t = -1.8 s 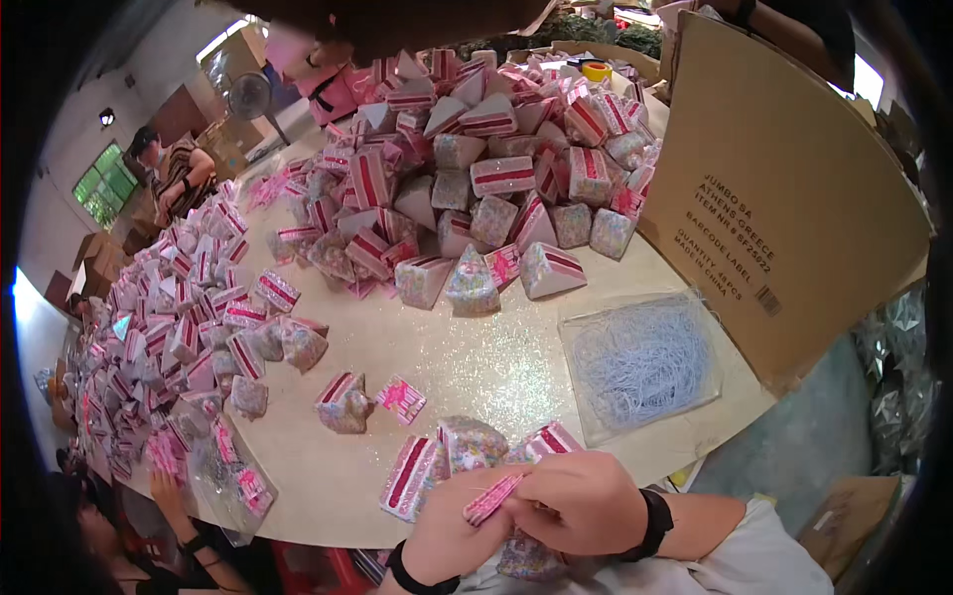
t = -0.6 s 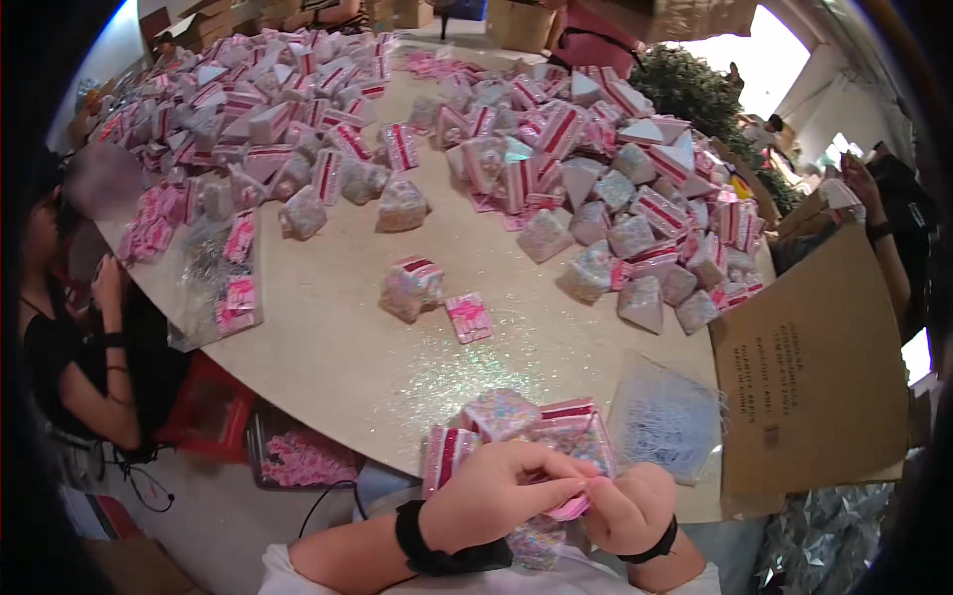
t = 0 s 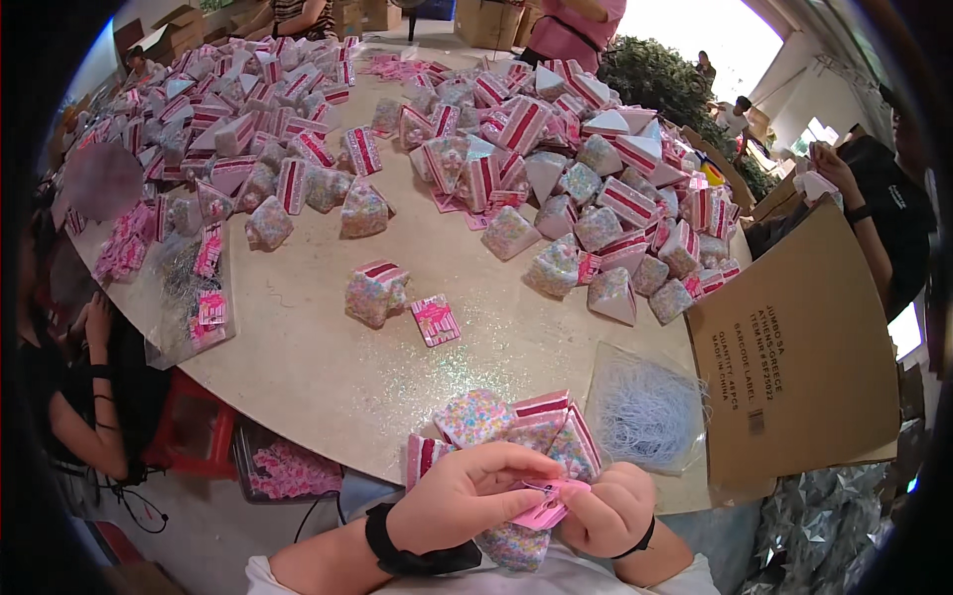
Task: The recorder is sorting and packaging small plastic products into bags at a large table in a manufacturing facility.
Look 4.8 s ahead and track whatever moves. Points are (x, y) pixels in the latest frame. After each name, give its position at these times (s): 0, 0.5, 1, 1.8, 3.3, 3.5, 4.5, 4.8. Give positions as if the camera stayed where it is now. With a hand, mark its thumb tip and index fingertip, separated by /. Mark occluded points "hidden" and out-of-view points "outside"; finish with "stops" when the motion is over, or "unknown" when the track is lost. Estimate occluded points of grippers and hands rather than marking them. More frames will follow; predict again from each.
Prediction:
bunch of glittery cake-slice ornaments with pink tags: (506, 458) (463, 458) (448, 378) (478, 377) (491, 377) (490, 382) (541, 379) (497, 380)
left hand: (535, 503)/(555, 472) (565, 409)/(561, 407) (510, 376)/(512, 363) (574, 442)/(579, 429) (530, 417)/(532, 400) (526, 424)/(527, 408) (553, 423)/(550, 392) (595, 441)/(596, 423)
right hand: (561, 499)/(563, 486) (593, 435)/(585, 415) (580, 417)/(576, 390) (573, 429)/(570, 428) (573, 453)/(571, 440) (540, 455)/(548, 435) (571, 457)/(571, 445) (607, 475)/(607, 463)

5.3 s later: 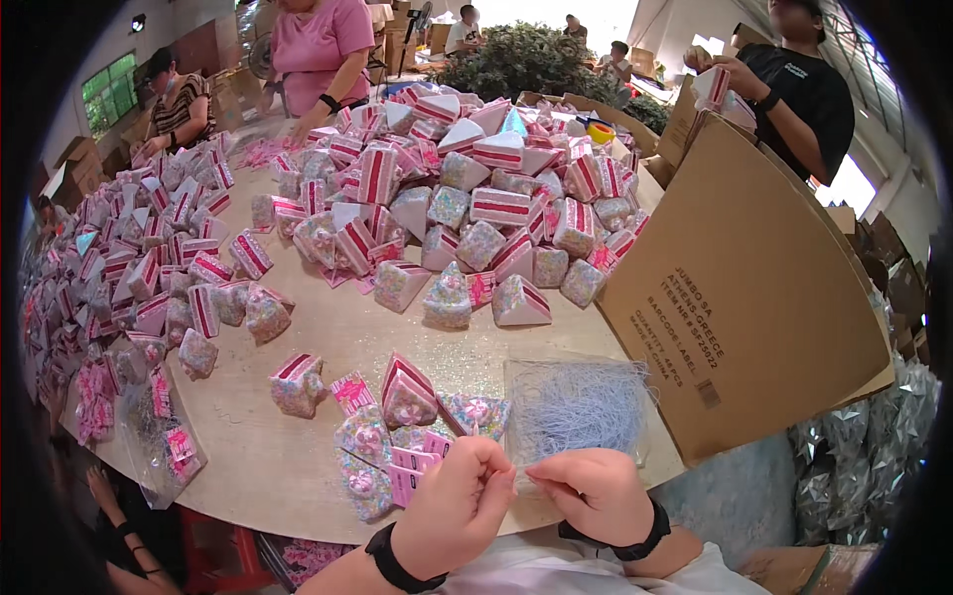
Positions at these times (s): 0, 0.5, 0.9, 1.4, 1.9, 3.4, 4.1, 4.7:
bunch of glittery cake-slice ornaments with pink tags: (410, 443) (411, 441) (409, 441) (414, 440) (411, 451) (417, 438) (422, 438) (383, 504)
left hand: (504, 479)/(498, 465) (508, 473)/(501, 459) (506, 477)/(500, 467) (521, 491)/(511, 472) (537, 471)/(529, 461) (511, 492)/(507, 470) (386, 472)/(315, 328) (404, 591)/outside
right hand: (542, 485)/(537, 474) (532, 496)/(528, 485) (533, 492)/(524, 481) (537, 481)/(532, 465) (553, 476)/(547, 463) (546, 472)/(546, 461) (562, 406)/(562, 415) (454, 554)/(452, 556)

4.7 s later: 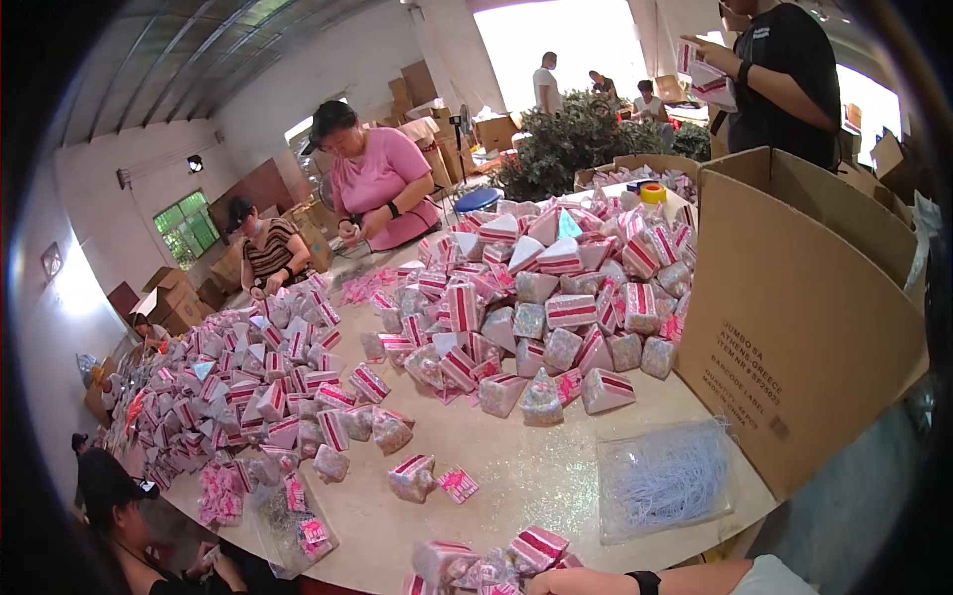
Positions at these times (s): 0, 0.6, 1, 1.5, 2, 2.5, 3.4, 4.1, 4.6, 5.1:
bunch of glittery cake-slice ornaments with pink tags: (488, 567) (559, 491) (495, 510) (488, 503) (509, 498) (506, 497) (453, 543) (545, 430) (733, 124) (742, 160)
left hand: outside (503, 535)/(518, 540) (479, 524)/(493, 539) (466, 511)/(487, 504) (527, 526)/(515, 532) (500, 525)/(498, 543) outside (393, 567)/(388, 555) (432, 593)/(423, 579) (448, 576)/(438, 565)
right hand: outside (552, 568)/(547, 569) (533, 581)/(526, 573) (523, 585)/(513, 579) (533, 572)/(528, 570) (519, 570)/(518, 564) outside (531, 275)/(528, 277) (782, 55)/(772, 61) (773, 88)/(770, 108)

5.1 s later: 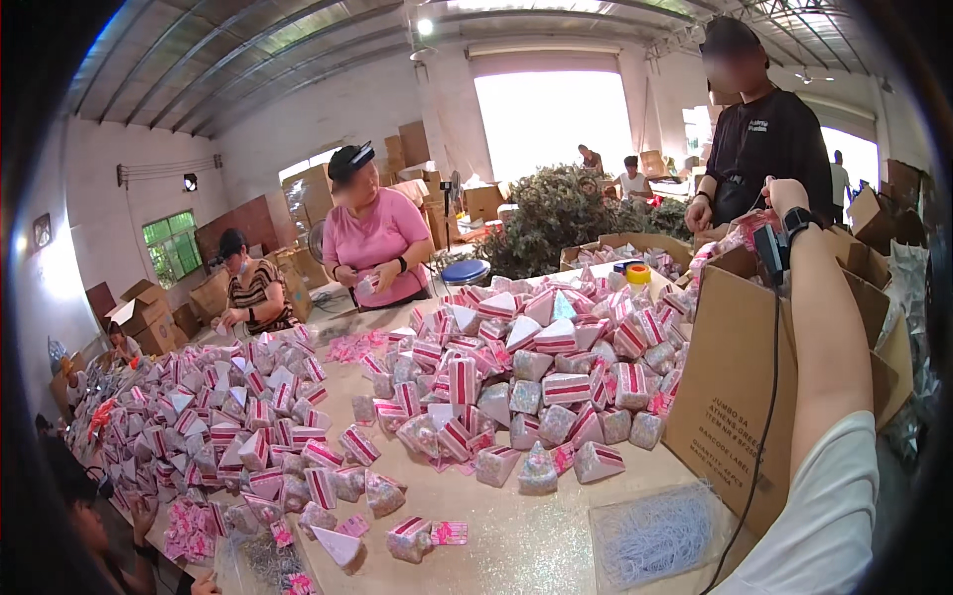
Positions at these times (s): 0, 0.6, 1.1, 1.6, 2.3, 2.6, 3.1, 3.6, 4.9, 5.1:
bunch of glittery cake-slice ornaments with pink tags: (733, 245) (753, 256) stops
glittery cake-slice ornament with pink tag: (410, 538) (410, 538) (410, 538) (410, 538) (465, 549) outside outside outside outside outside
glittery cake-slice ornament with pink tag: (338, 547) (338, 547) (338, 547) (338, 547) (338, 547) (338, 547) (338, 547) (379, 569) (426, 488) (412, 470)
left hand: outside outside outside (397, 556)/(378, 529) (474, 569)/(461, 540) outside (374, 553)/(347, 522) (396, 559)/(378, 537) (404, 462)/(404, 448) (401, 460)/(396, 455)
right hand: (766, 177)/(762, 196) (595, 321)/(593, 306) outside outside outside outside/(538, 588) outside outside outside outside

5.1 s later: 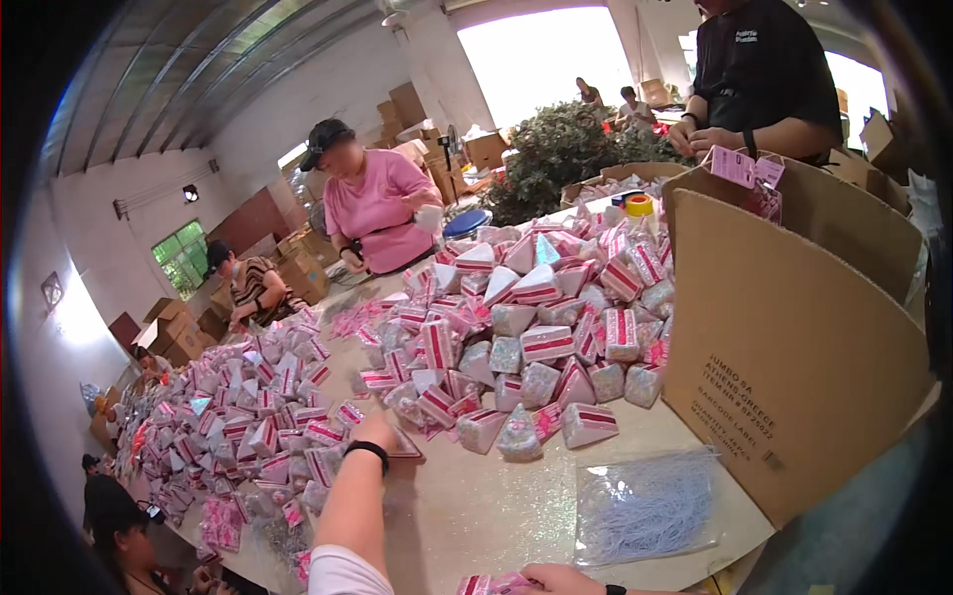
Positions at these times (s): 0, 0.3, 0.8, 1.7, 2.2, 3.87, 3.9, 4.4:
glittery cake-slice ornament with pink tag: (479, 586) (475, 594) (512, 588) (498, 591) (463, 569) outside outside outside
glittery cake-slice ornament with pink tag: (401, 442) (437, 500) (499, 542) (509, 552) (463, 568) outside outside hidden
left hand: (391, 432)/(388, 427) (419, 453)/(421, 447) (484, 562)/(485, 539) (472, 556)/(479, 522) (445, 555)/(433, 535) outside outside outside
right hand: (516, 589)/(527, 589) outside/(526, 594) (513, 576)/(503, 566) (493, 580)/(497, 569) (493, 593)/(499, 591) (452, 580)/(447, 569) (461, 561)/(458, 551) (534, 430)/(536, 416)

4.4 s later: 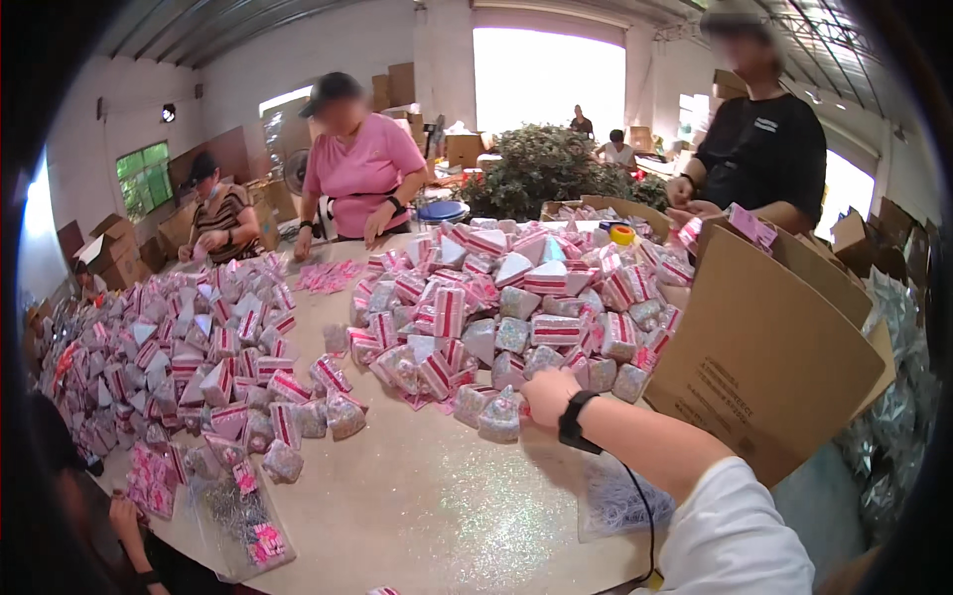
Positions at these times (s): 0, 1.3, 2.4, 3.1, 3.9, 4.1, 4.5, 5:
glittery cake-slice ornament with pink tag: (384, 591) (399, 566) (353, 584) (382, 578) (404, 589) (410, 590) (429, 574) (430, 579)
glittery cake-slice ornament with pink tag: hidden (408, 561) (363, 573) (397, 562) (398, 579) (406, 583) (429, 558) (441, 559)
glittery cake-slice ornament with pink tag: (500, 416) (462, 493) outside outside outside outside outside outside
left hand: outside (388, 567)/(361, 542) (266, 581)/(281, 544) (379, 573)/(367, 541) (406, 562)/(399, 504) (406, 567)/(394, 503) (391, 567)/(401, 505) (415, 594)/(421, 515)
right hand: (532, 411)/(533, 399) (450, 452)/(441, 443) outside (419, 532)/(415, 518) (440, 556)/(428, 545) (460, 565)/(444, 550) (480, 583)/(455, 569) (493, 590)/(467, 568)

